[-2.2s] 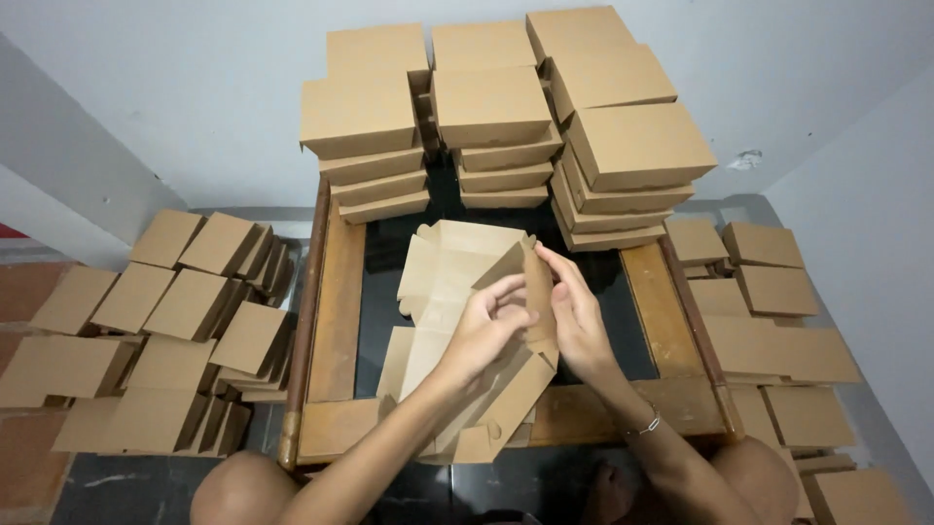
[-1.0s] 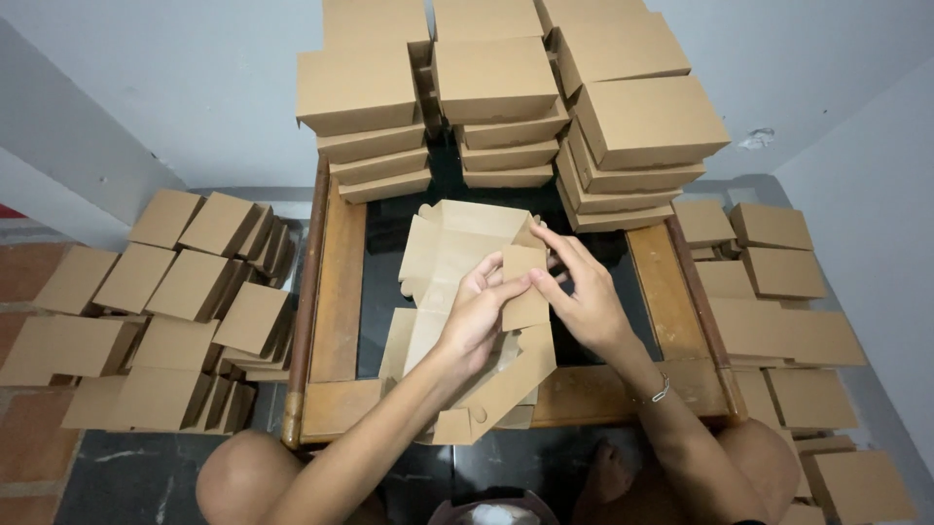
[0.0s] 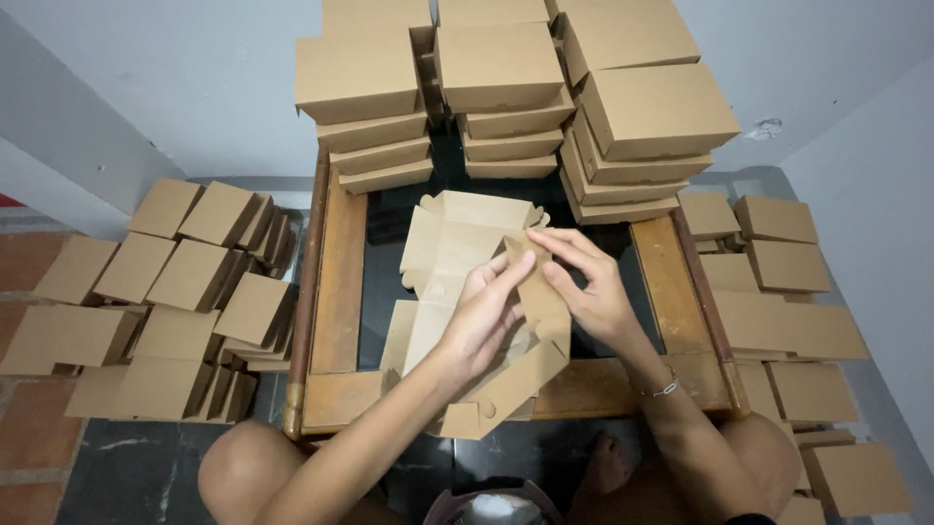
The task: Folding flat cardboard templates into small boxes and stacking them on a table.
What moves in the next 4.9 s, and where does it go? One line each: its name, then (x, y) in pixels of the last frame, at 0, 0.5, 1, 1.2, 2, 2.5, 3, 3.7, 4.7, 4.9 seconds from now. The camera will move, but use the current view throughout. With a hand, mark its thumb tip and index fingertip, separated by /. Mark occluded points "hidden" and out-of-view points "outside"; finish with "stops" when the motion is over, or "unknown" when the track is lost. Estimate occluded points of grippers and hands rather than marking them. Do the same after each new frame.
partly folded brown cardboard box: (518, 332) (449, 199) (486, 195) (488, 248) (528, 293) (527, 293) (516, 272) (493, 267) (516, 341) (516, 341)
left hand: (536, 252)/(545, 244) (492, 272)/(502, 268) (537, 277)/(588, 266) (541, 289)/(583, 267) (541, 263)/(543, 258) (547, 269)/(548, 263) (564, 280)/(548, 253) (531, 264)/(525, 258) (554, 285)/(549, 302) (553, 285)/(550, 289)
right hand: (544, 260)/(529, 233) (561, 276)/(544, 281) (596, 262)/(561, 235) (586, 264)/(583, 275) (558, 250)/(573, 252) (566, 247)/(580, 253) (591, 239)/(582, 225) (528, 282)/(545, 246) (563, 255)/(558, 256) (559, 258)/(556, 260)

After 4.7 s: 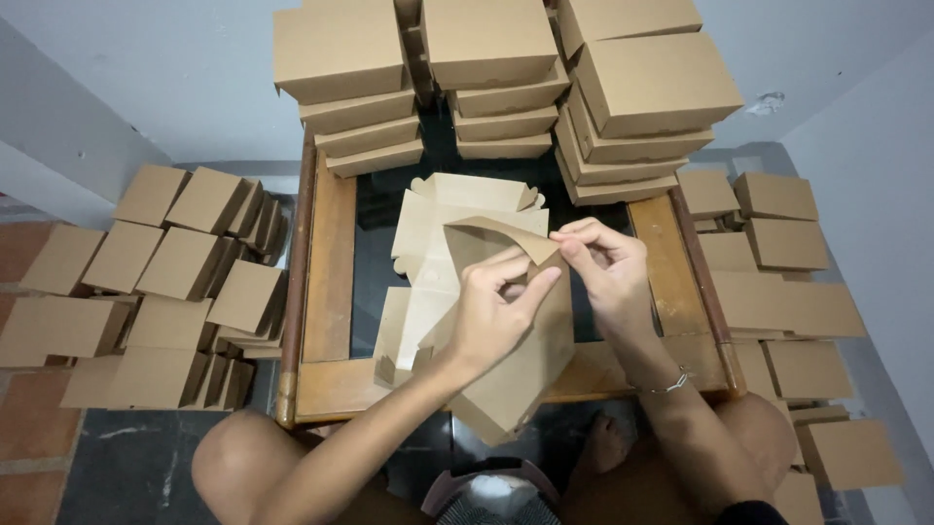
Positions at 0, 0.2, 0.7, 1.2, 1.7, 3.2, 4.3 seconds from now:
partly folded brown cardboard box: (511, 328) (511, 327) (489, 299) (477, 280) (486, 212) (493, 184) (516, 214)
left hand: (549, 270)/(545, 287) (549, 269)/(546, 274) (481, 212)/(481, 218) (465, 214)/(450, 208) (513, 217)/(515, 224) (531, 241)/(543, 257) (531, 239)/(528, 249)
right hand: (559, 238)/(554, 240) (555, 241)/(552, 243) (534, 389)/(512, 353) (501, 250)/(483, 218) (533, 231)/(544, 180) (546, 234)/(558, 227) (580, 220)/(577, 252)

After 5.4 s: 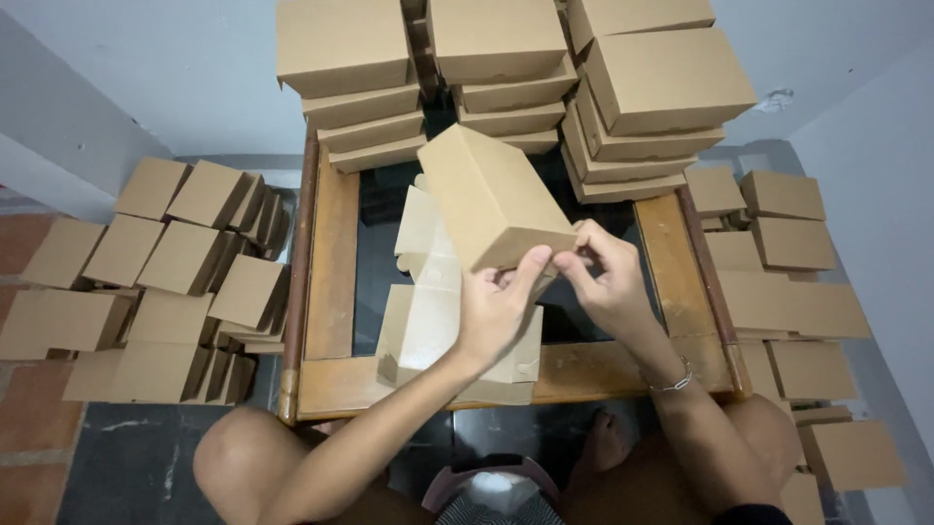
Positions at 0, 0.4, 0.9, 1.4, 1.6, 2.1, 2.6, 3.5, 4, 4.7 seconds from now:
partly folded brown cardboard box: (493, 204) (493, 218) (503, 220) (497, 246) (493, 253) (493, 250) (467, 242) (487, 232) stops
left hand: (552, 257)/(548, 242) (574, 262)/(551, 232) (538, 277)/(555, 269) (523, 229)/(553, 244) (554, 245)/(557, 226) (544, 231)/(546, 226) (530, 258)/(492, 225) (543, 245)/(514, 219) (538, 259)/(503, 225) (533, 255)/(503, 217)
right hand: (551, 250)/(578, 267) (564, 241)/(581, 273) (592, 238)/(565, 205) (551, 239)/(548, 200) (546, 241)/(541, 204) (547, 246)/(534, 222) (567, 233)/(559, 246) (546, 241)/(560, 237) stops

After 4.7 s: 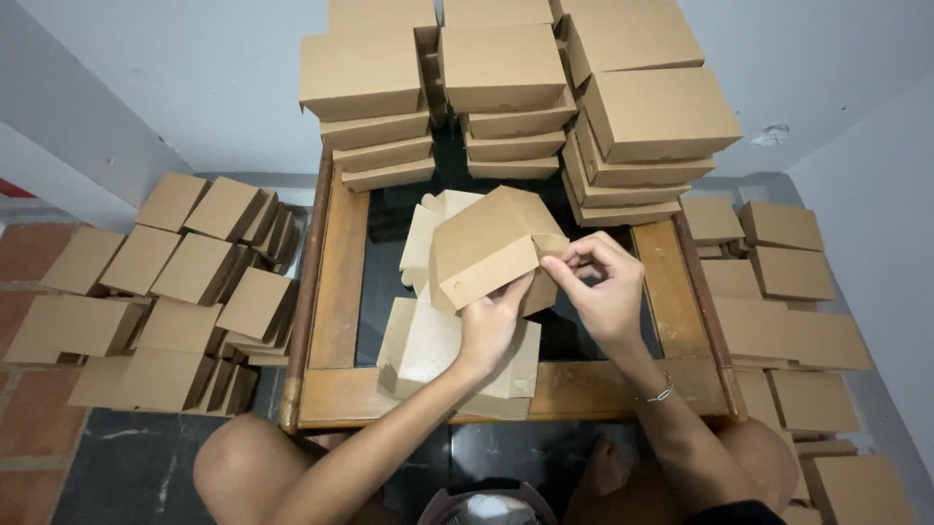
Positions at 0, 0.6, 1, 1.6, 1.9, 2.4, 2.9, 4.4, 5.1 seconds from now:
partly folded brown cardboard box: (493, 251) (495, 258) (493, 267) (490, 267) (462, 247) (469, 261) (468, 245) (469, 277) (464, 285)
left hand: (532, 274)/(504, 238) (530, 292)/(509, 251) (521, 284)/(545, 265) (546, 292)/(538, 259) (530, 287)/(528, 259) (520, 316)/(521, 303) (531, 286)/(497, 262) (536, 275)/(537, 275) (539, 277)/(535, 274)
right hand: (545, 257)/(562, 258) (550, 261)/(559, 247) (554, 263)/(561, 252) (549, 267)/(563, 261) (562, 253)/(547, 249) (501, 311)/(508, 272) (527, 276)/(530, 256) (547, 272)/(551, 265) (548, 269)/(551, 264)

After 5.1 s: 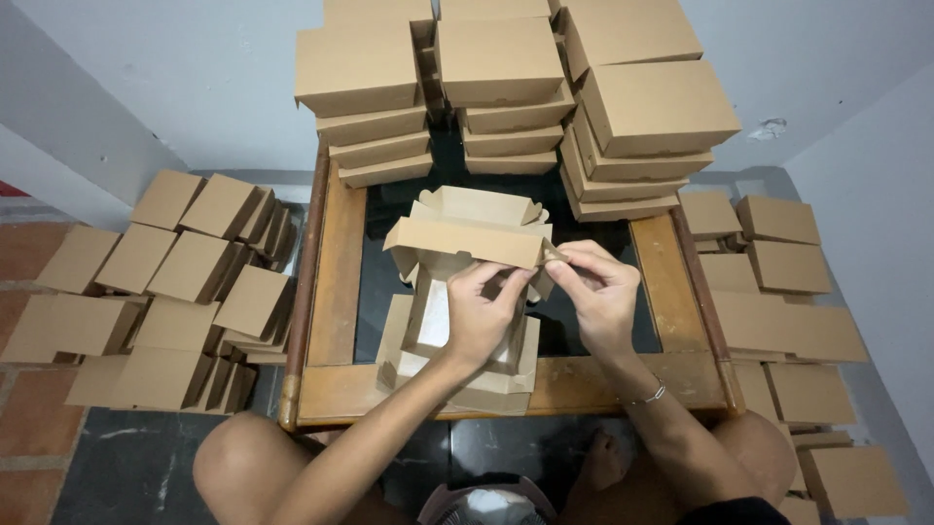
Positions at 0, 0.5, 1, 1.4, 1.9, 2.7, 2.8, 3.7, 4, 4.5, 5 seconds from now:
partly folded brown cardboard box: (461, 277) (463, 276) (463, 278) (461, 276) (422, 207) (462, 260) (456, 267) (449, 253) (446, 250) (454, 295) (464, 271)
left hand: (536, 268)/(533, 266) (537, 271)/(535, 267) (535, 266)/(531, 261) (535, 266)/(534, 270) (526, 256)/(505, 272) (519, 298)/(524, 291) (516, 298)/(521, 288) (517, 249)/(522, 249) (522, 254)/(521, 245) (554, 278)/(540, 256) (542, 271)/(514, 245)
right hand: (546, 261)/(549, 255) (546, 260)/(550, 256) (539, 267)/(543, 260) (534, 267)/(540, 265) (528, 279)/(519, 265) (525, 262)/(537, 222) (532, 256)/(543, 217) (533, 261)/(547, 236) (529, 264)/(536, 244) (541, 287)/(544, 280) (549, 263)/(545, 252)

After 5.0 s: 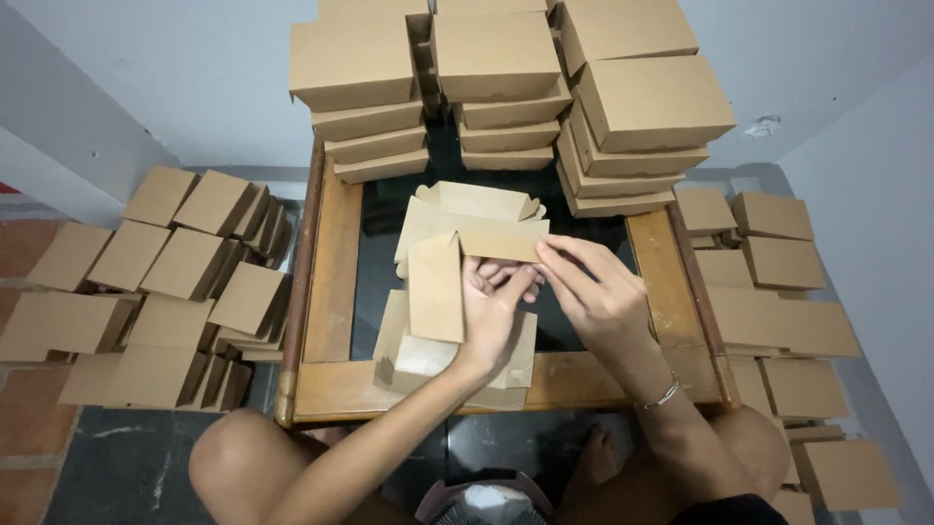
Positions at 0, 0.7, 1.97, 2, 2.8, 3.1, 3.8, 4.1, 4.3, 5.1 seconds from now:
left hand: (536, 267)/(509, 240) (546, 273)/(550, 263) (542, 271)/(547, 260) (539, 269)/(545, 257) (540, 264)/(537, 257) (536, 261)/(536, 254) (536, 265)/(531, 250) (532, 261)/(520, 250) (534, 261)/(521, 251) (536, 264)/(535, 260)

